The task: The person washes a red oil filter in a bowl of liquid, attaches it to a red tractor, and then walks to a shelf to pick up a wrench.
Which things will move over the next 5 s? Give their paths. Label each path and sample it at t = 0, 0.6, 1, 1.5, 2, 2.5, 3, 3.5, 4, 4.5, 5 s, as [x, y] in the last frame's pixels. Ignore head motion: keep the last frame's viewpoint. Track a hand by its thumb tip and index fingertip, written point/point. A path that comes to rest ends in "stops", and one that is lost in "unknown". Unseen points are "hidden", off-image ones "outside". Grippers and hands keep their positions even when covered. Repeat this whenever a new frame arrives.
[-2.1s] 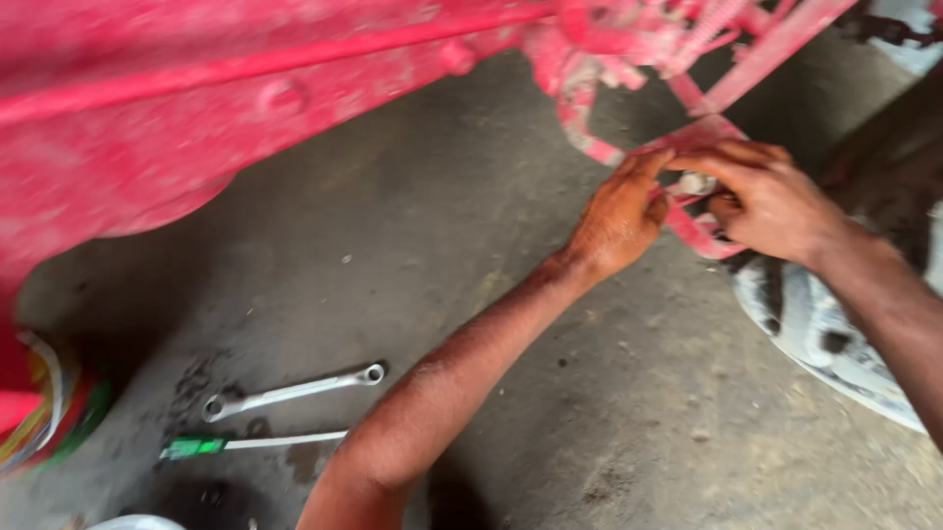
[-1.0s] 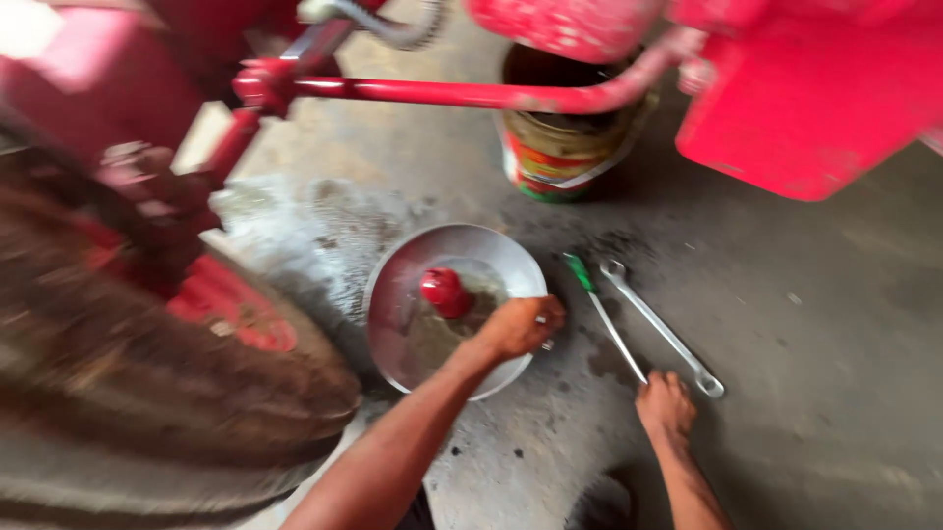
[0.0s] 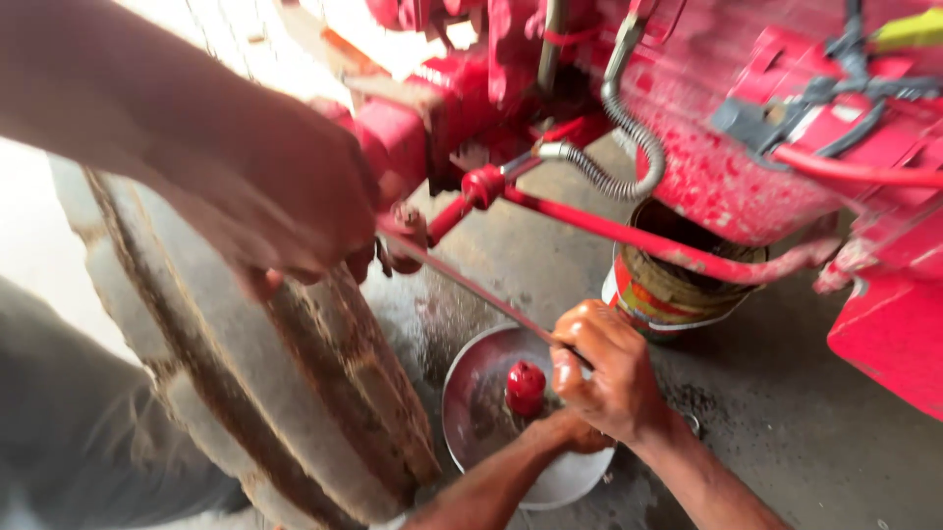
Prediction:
red cylindrical oil filter housing: [525, 389] [525, 389] [527, 383] [535, 409] [543, 436] [526, 446] [524, 454] [515, 453] [548, 455] [576, 431] [529, 430]
round metal bowl: [528, 417] [528, 417] [534, 406] [537, 407] [549, 443] stops
left hand: [616, 442]/[615, 439] [600, 438]/[597, 435] [546, 405]/[544, 402] [537, 373]/[529, 353] [541, 399]/[530, 394] [507, 404]/[528, 419] [507, 417]/[531, 431] [494, 421]/[511, 430] [531, 417]/[546, 439] [523, 412]/[534, 426] [508, 402]/[530, 413]
right hand: [558, 348]/[568, 347] [569, 83]/[585, 52] [588, 434]/[592, 427] [561, 505]/[542, 473] unknown

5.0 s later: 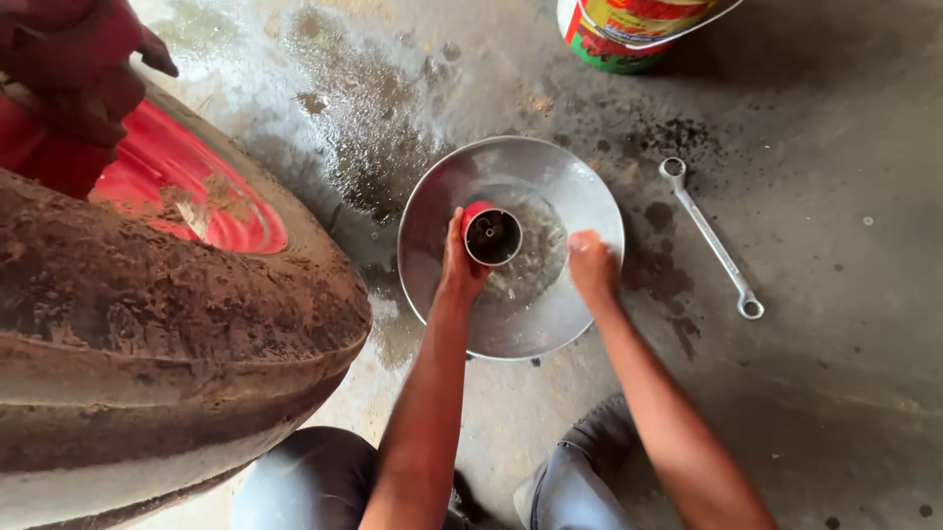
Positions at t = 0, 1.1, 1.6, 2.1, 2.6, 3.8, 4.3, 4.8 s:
red cylindrical oil filter housing: [491, 234] [539, 244] [558, 251] [544, 228] [541, 227] [522, 226] [506, 198] [477, 246]
left hand: [457, 211]/[488, 215] [516, 213]/[525, 222] [537, 216]/[537, 229] [509, 197]/[534, 211] [502, 206]/[528, 224] [509, 193]/[496, 189] [481, 173]/[466, 156] [450, 228]/[468, 225]
right hand: [560, 240]/[557, 243] [528, 262]/[522, 259] [546, 253]/[537, 245] [543, 252]/[534, 240] [573, 225]/[570, 198] [574, 242]/[565, 234] [586, 226]/[581, 221] [519, 220]/[503, 223]

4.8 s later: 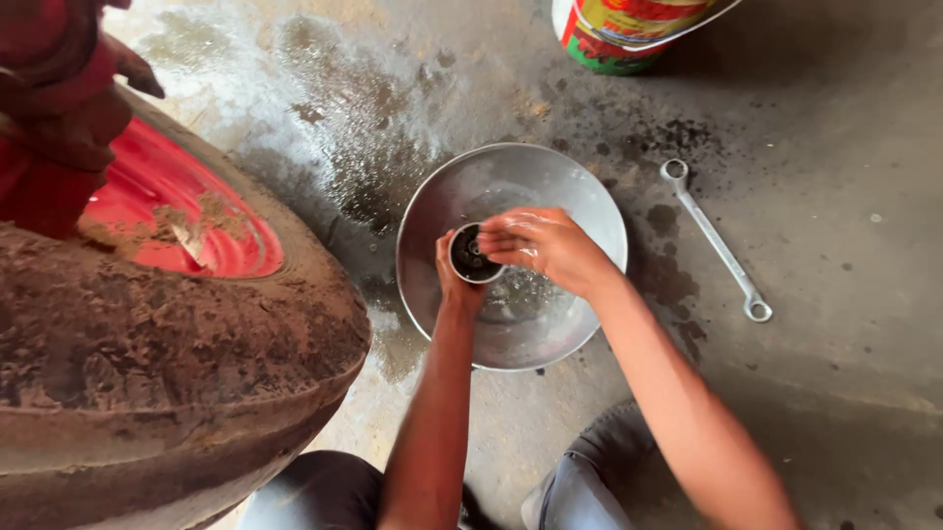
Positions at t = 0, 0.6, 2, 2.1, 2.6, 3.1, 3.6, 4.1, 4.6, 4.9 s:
red cylindrical oil filter housing: [474, 252] [507, 254] [538, 225] [532, 229] [501, 200] [503, 198] [481, 238] [497, 231] [500, 232] [477, 247]
left hand: [447, 234]/[464, 230] [475, 217]/[502, 227] [488, 216]/[504, 225] [490, 212]/[514, 224] [489, 180]/[455, 160] [514, 196]/[464, 158] [441, 223]/[473, 217] [461, 210]/[495, 208] [457, 211]/[487, 213] [440, 233]/[473, 231]
right hand: [516, 226]/[500, 229] [534, 241]/[517, 218] [567, 222]/[557, 195] [559, 221]/[553, 197] [550, 254]/[567, 222] [544, 239]/[556, 241] [513, 215]/[498, 222] [518, 240]/[495, 229] [582, 218]/[577, 217] [532, 258]/[522, 259]

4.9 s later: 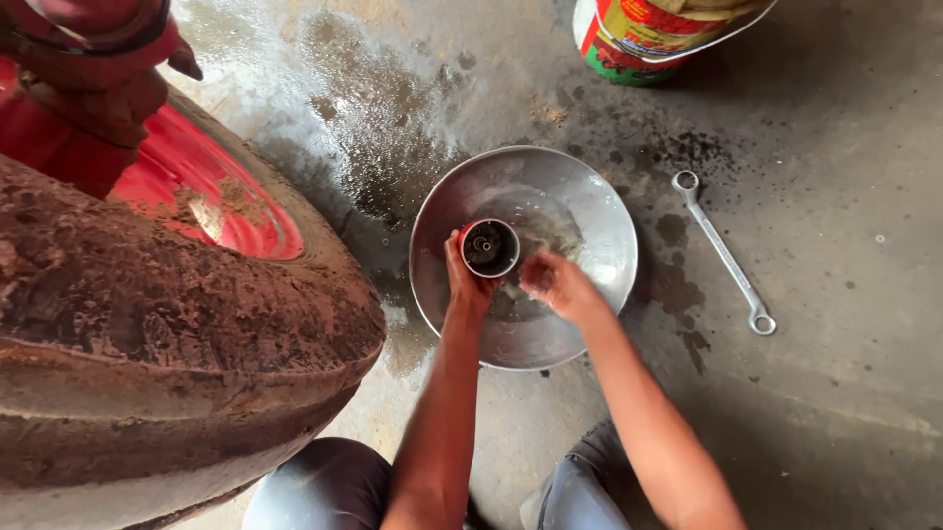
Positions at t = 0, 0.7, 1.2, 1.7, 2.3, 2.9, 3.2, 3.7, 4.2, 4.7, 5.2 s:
red cylindrical oil filter housing: [488, 247] [501, 243] [545, 218] [531, 254] [543, 236] [545, 246] [517, 220] [516, 191] [481, 239] [497, 230] [491, 231]
left hand: [451, 232]/[484, 232] [461, 228]/[494, 227] [486, 220]/[503, 225] [482, 217]/[492, 220] [482, 219]/[493, 223] [483, 220]/[493, 225] [484, 193]/[501, 191] [520, 186]/[468, 158] [441, 232]/[474, 221] [457, 220]/[492, 206] [450, 216]/[486, 207]
right hand: [541, 261]/[531, 262] [516, 217]/[511, 215] [569, 223]/[562, 202] [560, 245]/[538, 226] [565, 231]/[558, 219] [572, 227]/[548, 210] [568, 241]/[530, 198] [586, 216]/[583, 203] [534, 224]/[519, 230] [552, 212]/[536, 204] [549, 234]/[537, 231]

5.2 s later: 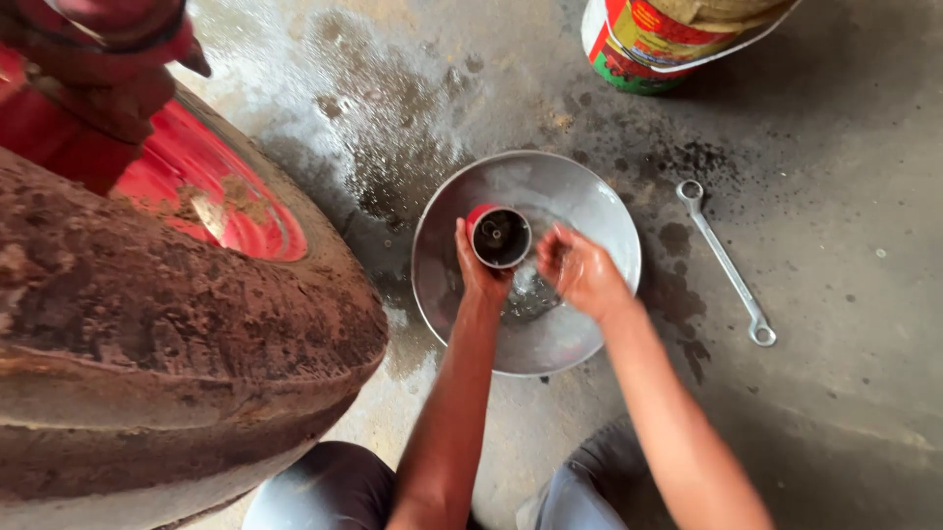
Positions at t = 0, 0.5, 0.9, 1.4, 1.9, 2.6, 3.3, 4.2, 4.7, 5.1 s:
red cylindrical oil filter housing: [498, 236] [549, 255] [555, 262] [563, 262] [597, 209] [561, 199] [490, 240] [545, 231] [584, 208] [560, 221]
left hand: [458, 219]/[494, 211] [537, 224]/[556, 246] [543, 223]/[541, 246] [552, 216]/[533, 238] [540, 185]/[548, 185] [589, 202]/[535, 156] [458, 227]/[487, 218] [508, 205]/[521, 213] [526, 197]/[541, 198] [525, 186]/[543, 181]
right hand: [557, 240]/[544, 237] [535, 277]/[525, 271] [551, 279]/[535, 270] [564, 281]/[547, 269] [606, 200]/[588, 186] [588, 262]/[579, 257] [557, 211]/[540, 221] [541, 242]/[528, 235] [582, 229]/[576, 210] [567, 230]/[552, 220]

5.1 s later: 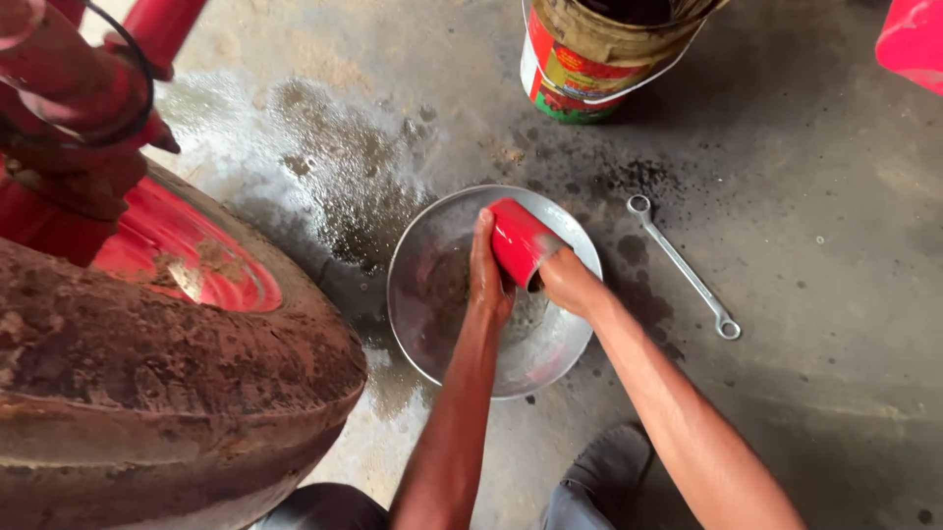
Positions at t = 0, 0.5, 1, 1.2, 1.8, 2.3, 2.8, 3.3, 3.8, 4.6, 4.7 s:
red cylindrical oil filter housing: [523, 243] [504, 219] [476, 271] [466, 269] [480, 265] [468, 272] [483, 273] [505, 261] [513, 251] [519, 260] [526, 258]
left hand: [485, 214]/[503, 208] [524, 204]/[473, 178] [437, 255]/[463, 243] [431, 268]/[456, 254] [437, 256]/[464, 246] [429, 259]/[455, 247] [449, 259]/[475, 252] [478, 242]/[497, 250] [482, 238]/[500, 244] [486, 224]/[498, 238] [492, 225]/[503, 239]
right hand: [531, 250]/[517, 243] [545, 293]/[537, 290] [522, 275]/[520, 278] [524, 243]/[513, 250] [505, 226]/[493, 220] [528, 281]/[529, 280] [483, 260]/[473, 259] [511, 284]/[508, 286] [513, 266]/[506, 265] [515, 280]/[505, 268] [519, 275]/[510, 267]

